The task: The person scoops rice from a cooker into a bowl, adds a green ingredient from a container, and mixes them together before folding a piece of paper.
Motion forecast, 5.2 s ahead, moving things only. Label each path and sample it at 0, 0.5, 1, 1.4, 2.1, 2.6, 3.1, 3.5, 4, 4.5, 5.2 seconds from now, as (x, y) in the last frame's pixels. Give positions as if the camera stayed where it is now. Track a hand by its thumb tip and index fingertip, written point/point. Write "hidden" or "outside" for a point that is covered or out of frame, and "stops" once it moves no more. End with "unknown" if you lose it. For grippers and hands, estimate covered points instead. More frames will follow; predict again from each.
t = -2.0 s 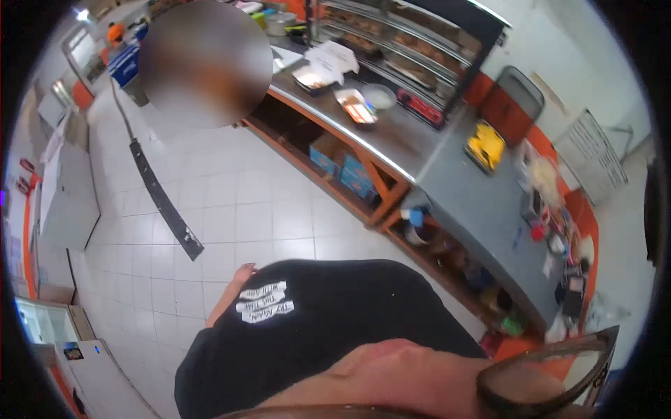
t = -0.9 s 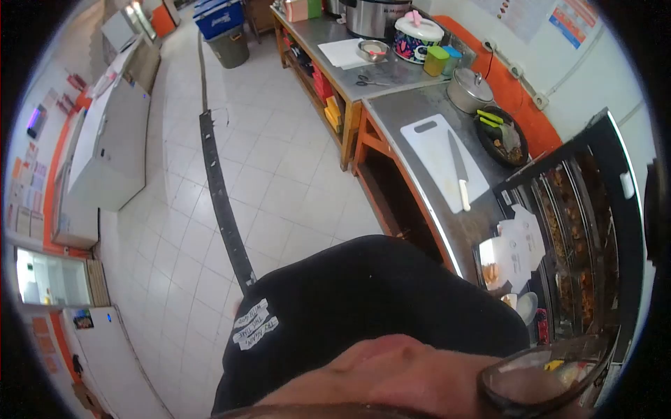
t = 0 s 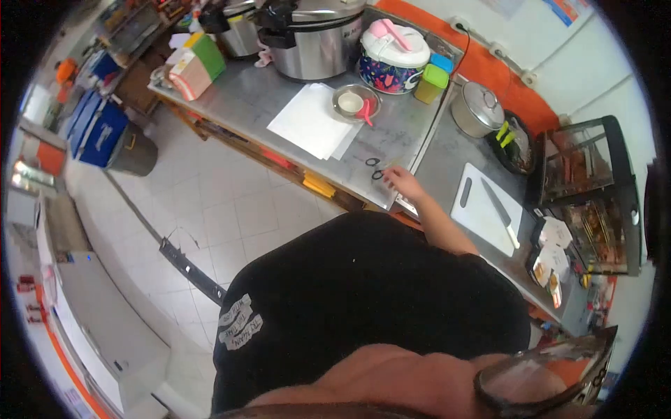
small cream cup: (350, 103) (350, 103) (359, 105) (395, 119) stops
coral pink rice paddle: (365, 111) (365, 111) (373, 99) (412, 126) (404, 121) stops
light pink measuring scoop: (387, 30) (387, 30) (387, 30) (387, 30) (393, 16) (448, 72) (447, 32) (407, 39) (396, 44) (390, 51) (400, 50)
white rice cooker lid: (395, 44) (395, 44) (395, 44) (395, 44) (397, 49) (428, 23) (433, 17) stops
left hand: (237, 280)/(235, 278) (254, 128)/(258, 121) (295, 84)/(303, 82) (357, 62)/(366, 56) (385, 46)/(386, 42) outside (391, 56)/(395, 62) (363, 60)/(378, 75) (368, 58)/(386, 74) (369, 57)/(387, 71) (357, 63)/(370, 77)
right hand: (383, 173)/(381, 172) (359, 118)/(361, 114) (374, 113)/(371, 110) (403, 134)/(403, 131) (403, 37)/(410, 27) (438, 87)/(444, 88) (448, 45)/(456, 48) (414, 43)/(419, 44) (408, 47)/(410, 50) (405, 53)/(409, 58) (417, 63)/(418, 54)

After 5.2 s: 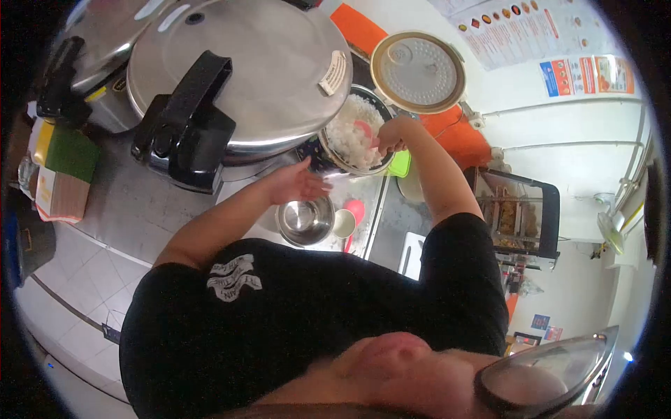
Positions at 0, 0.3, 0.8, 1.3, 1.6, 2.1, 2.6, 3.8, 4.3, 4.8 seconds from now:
light pink measuring scoop: (366, 132) (387, 131) (391, 179) (322, 218) (318, 227) (320, 222) (316, 216) (403, 158) (349, 145) (343, 140)
left hand: (307, 159)/(324, 180) (250, 200)/(268, 212) (229, 237)/(246, 243) (226, 247)/(240, 249) (223, 243)/(238, 244) (230, 240)/(242, 242) (278, 220)/(273, 205) (319, 165)/(326, 185) (322, 143)/(350, 167) (321, 142)/(349, 166)
right hand: (386, 156)/(392, 148) (394, 160)/(403, 153) (385, 197)/(391, 201) (336, 230)/(338, 223) (334, 237)/(336, 225) (334, 233)/(340, 217) (325, 226)/(327, 224) (404, 165)/(406, 163) (365, 153)/(370, 150) (360, 150)/(371, 145)

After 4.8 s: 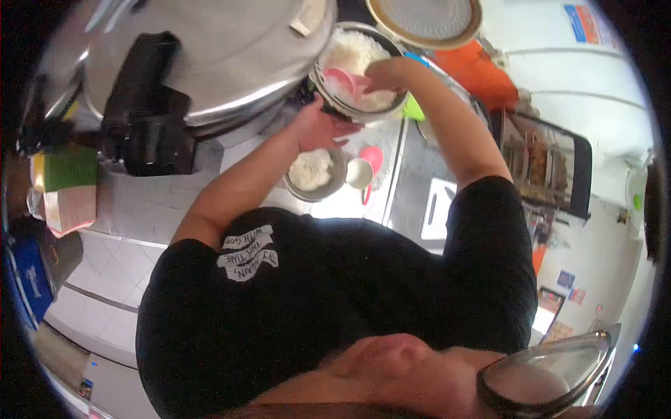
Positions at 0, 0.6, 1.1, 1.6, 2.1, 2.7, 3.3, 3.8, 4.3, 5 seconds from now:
light pink measuring scoop: (343, 84) (387, 86) (363, 156) (379, 39) (372, 50) (366, 64) (345, 68) (410, 78) (427, 98) (332, 159)
left hand: (319, 89)/(356, 112) (279, 145)/(300, 169) (264, 159)/(281, 178) (310, 91)/(338, 129) (309, 89)/(349, 118) (309, 89)/(350, 118) (311, 104)/(336, 130) (213, 214)/(233, 220) (204, 240)/(223, 240) (207, 255)/(222, 250)
right hand: (367, 93)/(379, 86) (399, 106)/(402, 102) (370, 174)/(373, 167) (396, 60)/(401, 60) (398, 64)/(398, 58) (389, 75)/(392, 77) (368, 91)/(375, 94) (413, 102)/(410, 109) (418, 125)/(411, 131) (348, 183)/(352, 167)

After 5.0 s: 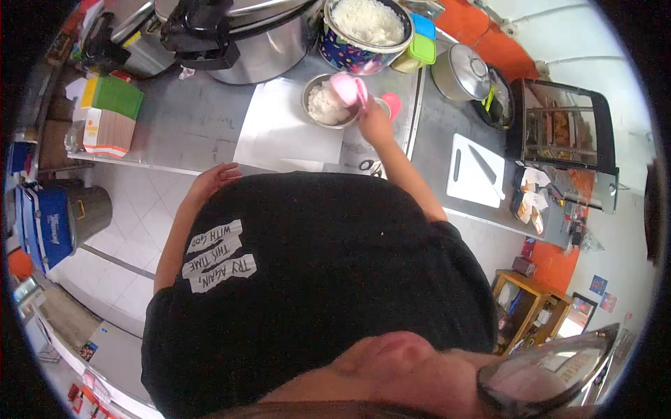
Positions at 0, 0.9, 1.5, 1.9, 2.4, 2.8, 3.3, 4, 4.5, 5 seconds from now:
light pink measuring scoop: (349, 90) (359, 85) (353, 95) (333, 109) (343, 105) (346, 112) (372, 96) (332, 107) (326, 107) (364, 104)
left hand: (223, 163)/(239, 166) (195, 150)/(208, 152) (207, 138)/(219, 139) (258, 125)/(268, 128) (310, 115)/(312, 91) (309, 119)/(306, 103) (288, 114)/(292, 104) (306, 117)/(308, 95) (309, 117)/(310, 97) (291, 117)/(293, 100)
right hand: (365, 112)/(369, 99) (375, 104)/(375, 89) (363, 113)/(365, 103) (349, 131)/(352, 118) (361, 122)/(363, 109) (364, 127)/(367, 113) (380, 113)/(384, 114) (341, 122)/(347, 123) (334, 126)/(338, 132) (372, 128)/(367, 131)

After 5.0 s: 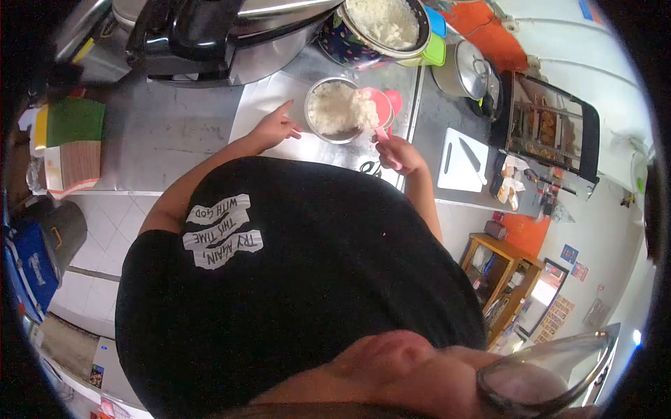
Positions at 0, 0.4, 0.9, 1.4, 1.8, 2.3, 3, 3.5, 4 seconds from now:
light pink measuring scoop: (372, 110) (428, 24) (427, 17) outside (515, 13) outside (421, 14) stops
white rice cooker lid: hidden outside outside outside outside (385, 17) stops
translucent teal seasoning container: (434, 25) (434, 25) (434, 25) (434, 25) (434, 25) (434, 25) (416, 19) (439, 96) (402, 155)
blue square container lid: (435, 22) (435, 22) (435, 22) (435, 22) (435, 22) (435, 22) (418, 16) (445, 92) (413, 156)
left hand: (291, 124)/(290, 102) (261, 130)/(265, 111) (190, 153)/(189, 137) (193, 154)/(191, 139) (191, 156)/(189, 139) (190, 150)/(188, 136) (202, 256)/(190, 242) (409, 134)/(433, 89) (408, 175)/(416, 132)
right hand: (382, 139)/(376, 142) (428, 59)/(430, 58) (432, 48)/(428, 53) outside (482, 3)/outside (405, 9)/outside (431, 22)/(432, 24) (475, 105)/(467, 103) (441, 148)/(438, 144)

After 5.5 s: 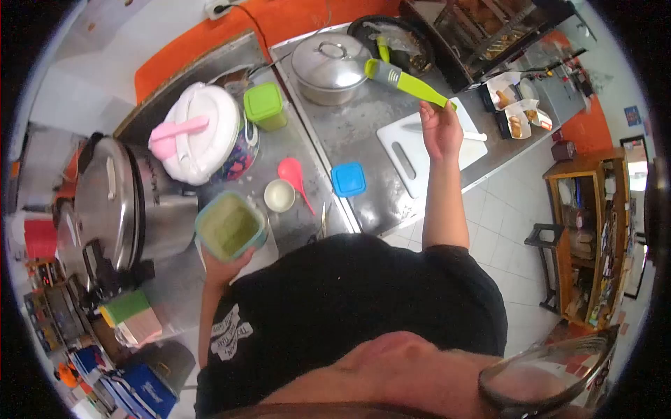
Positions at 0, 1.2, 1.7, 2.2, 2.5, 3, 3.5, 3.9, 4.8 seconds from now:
translucent teal seasoning container: (230, 226) (246, 244) (206, 279) (206, 292) (212, 281) (233, 251) (224, 251) (215, 272) (229, 248)
lime green measuring spoon: (409, 85) (281, 201) (264, 183) (247, 198) (238, 224) (238, 249) (249, 183) (246, 191) (235, 246)
left hand: (252, 250)/(227, 220) (259, 274)/(217, 242) (223, 295)/(192, 286) (221, 305)/(191, 300) (224, 296)/(193, 290) (241, 275)/(206, 254) (234, 274)/(199, 258) (227, 288)/(196, 279) (235, 273)/(202, 253)
right hand: (450, 103)/(439, 96) (291, 176)/(288, 184) (271, 166)/(267, 174) (240, 185)/(247, 185) (238, 225)/(241, 218) (231, 249)/(235, 246) (252, 166)/(250, 172) (239, 177)/(244, 180) (230, 247)/(231, 242)

